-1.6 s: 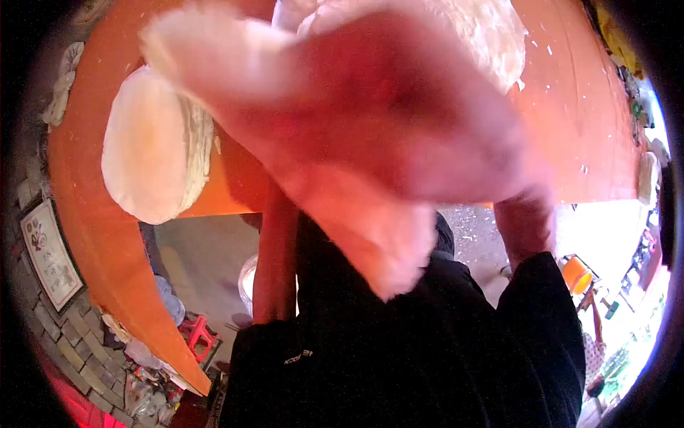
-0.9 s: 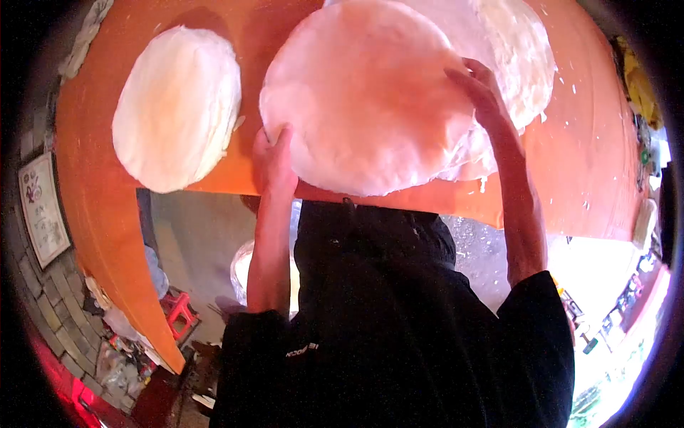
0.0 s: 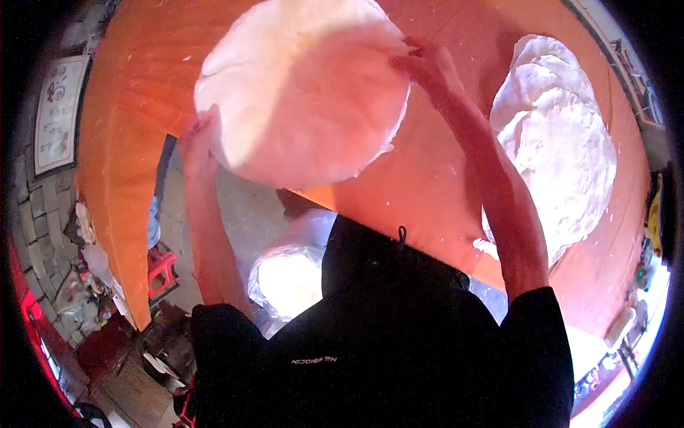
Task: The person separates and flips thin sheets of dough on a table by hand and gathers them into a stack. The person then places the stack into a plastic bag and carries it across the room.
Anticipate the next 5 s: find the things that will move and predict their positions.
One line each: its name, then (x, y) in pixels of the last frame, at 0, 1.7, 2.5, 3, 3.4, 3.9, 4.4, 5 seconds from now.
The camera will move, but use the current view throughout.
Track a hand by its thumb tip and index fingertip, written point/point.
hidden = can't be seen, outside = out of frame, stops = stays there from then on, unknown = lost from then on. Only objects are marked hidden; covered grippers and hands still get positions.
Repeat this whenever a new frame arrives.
batch of thin round dough sheets: (561, 155) hidden (583, 195) (588, 216) (579, 230) (567, 218) (574, 230) (555, 213)

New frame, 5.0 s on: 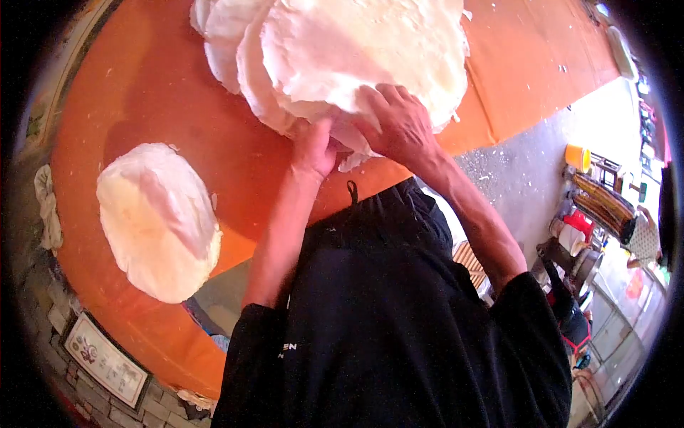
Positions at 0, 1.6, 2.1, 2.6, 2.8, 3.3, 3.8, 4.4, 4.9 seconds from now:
batch of thin round dough sheets: (363, 51) hidden (332, 18) outside outside outside outside (343, 4) (341, 26)

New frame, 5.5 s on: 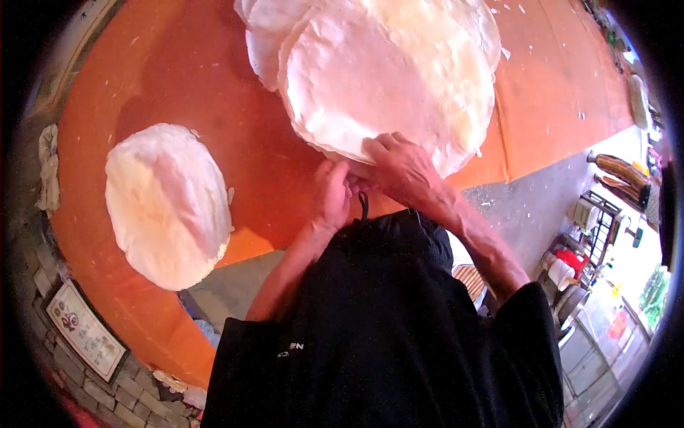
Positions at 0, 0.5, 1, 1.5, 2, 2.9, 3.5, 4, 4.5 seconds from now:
batch of thin round dough sheets: (387, 81) (381, 89) (457, 45) (386, 75) (385, 80) (381, 88) (366, 115) (334, 185) (340, 123)
left hand: (342, 156)/(356, 152) (319, 143)/(336, 134) (318, 153)/(326, 149) (332, 146)/(339, 138) (353, 136)/(361, 127) (327, 178)/(340, 173) (342, 197)/(353, 184) (263, 202)/(264, 173) (265, 181)/(264, 172)
right hand: (373, 168)/(375, 151) (357, 168)/(367, 141) (463, 87)/(454, 75) (403, 139)/(395, 125) (363, 153)/(373, 126) (402, 147)/(403, 143) (307, 201)/(327, 162) (352, 163)/(333, 132) (417, 84)/(411, 85)

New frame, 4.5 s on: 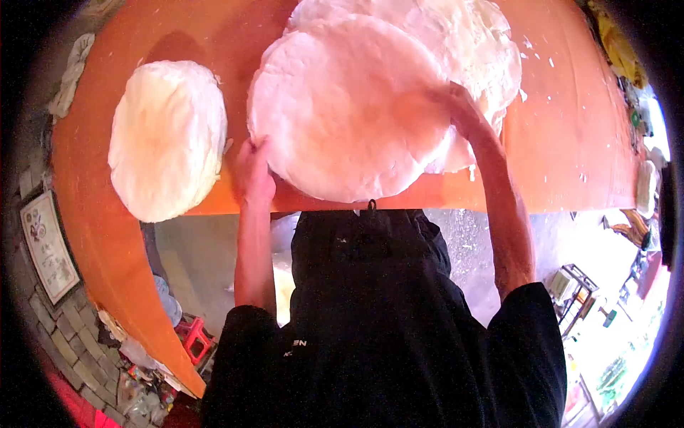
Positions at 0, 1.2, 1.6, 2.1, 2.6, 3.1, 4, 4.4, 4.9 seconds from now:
batch of thin round dough sheets: (351, 107) (151, 152) (154, 141) (162, 127) stops
left hand: (265, 138)/(267, 132) (112, 202)/(119, 190) (126, 208)/(133, 196) (256, 223)/(256, 219) (332, 148)/(330, 139) (342, 148)/(331, 136) (359, 154)/(344, 141) (341, 147)/(330, 134) (352, 150)/(349, 139)
right hand: (430, 90)/(425, 92) (170, 89)/(190, 69) (182, 100)/(189, 77) (388, 214)/(392, 213) (378, 215)/(378, 209) (372, 203)/(371, 208) (376, 213)/(375, 216) (373, 206)/(373, 209) (399, 252)/(397, 258)

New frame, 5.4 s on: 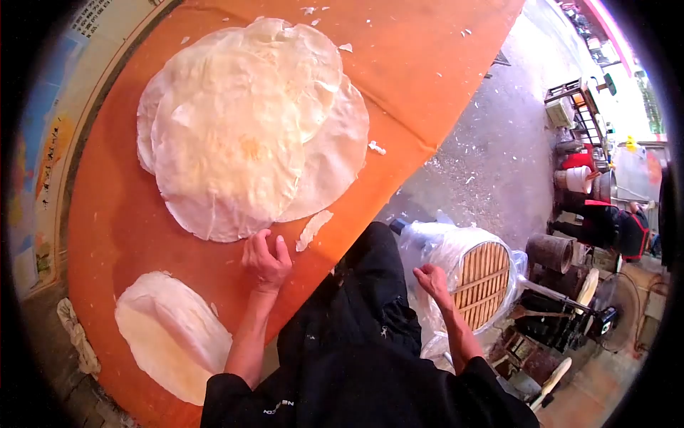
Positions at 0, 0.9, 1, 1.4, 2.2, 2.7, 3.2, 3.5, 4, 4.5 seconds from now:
batch of thin round dough sheets: (227, 144) (227, 144) (227, 144) (232, 156) (236, 123) (237, 121) (256, 110) (256, 111) (250, 110) (258, 107)
left hand: (279, 237)/(268, 232) (272, 243)/(264, 237) (272, 242)/(264, 236) (268, 243)/(261, 239) (263, 225)/(269, 225) (231, 212)/(239, 187) (219, 188)/(235, 165) (221, 186)/(232, 168) (231, 175)/(235, 164) (249, 173)/(251, 167)
right hand: (416, 270)/(421, 273) (418, 272)/(425, 271) (414, 261)/(419, 262) (293, 126)/(303, 126) (263, 69)/(274, 65) (257, 55)/(258, 57) (278, 171)/(257, 155) (267, 167)/(256, 156) (263, 175)/(252, 150) (264, 159)/(263, 152)

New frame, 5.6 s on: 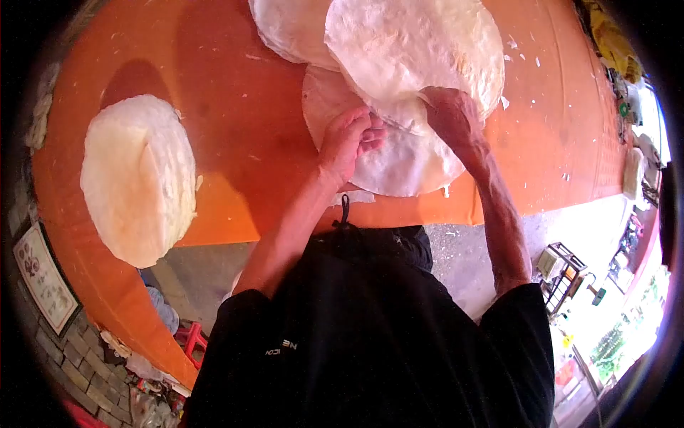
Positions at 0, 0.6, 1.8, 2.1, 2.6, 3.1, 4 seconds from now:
batch of thin round dough sheets: (415, 48) (422, 49) (426, 48) (424, 51) (428, 76) (398, 85) (440, 55)
left hand: (365, 117)/(369, 114) (393, 109)/(394, 102) (409, 100)/(406, 83) (397, 86)/(397, 76) (355, 122)/(353, 112) (325, 131)/(349, 128) (310, 145)/(308, 136)
right hand: (439, 95)/(436, 95) (438, 107)/(433, 94) (429, 103)/(433, 83) (428, 88)/(434, 86) (598, 59)/(599, 55) (395, 139)/(393, 134) (457, 111)/(440, 93)

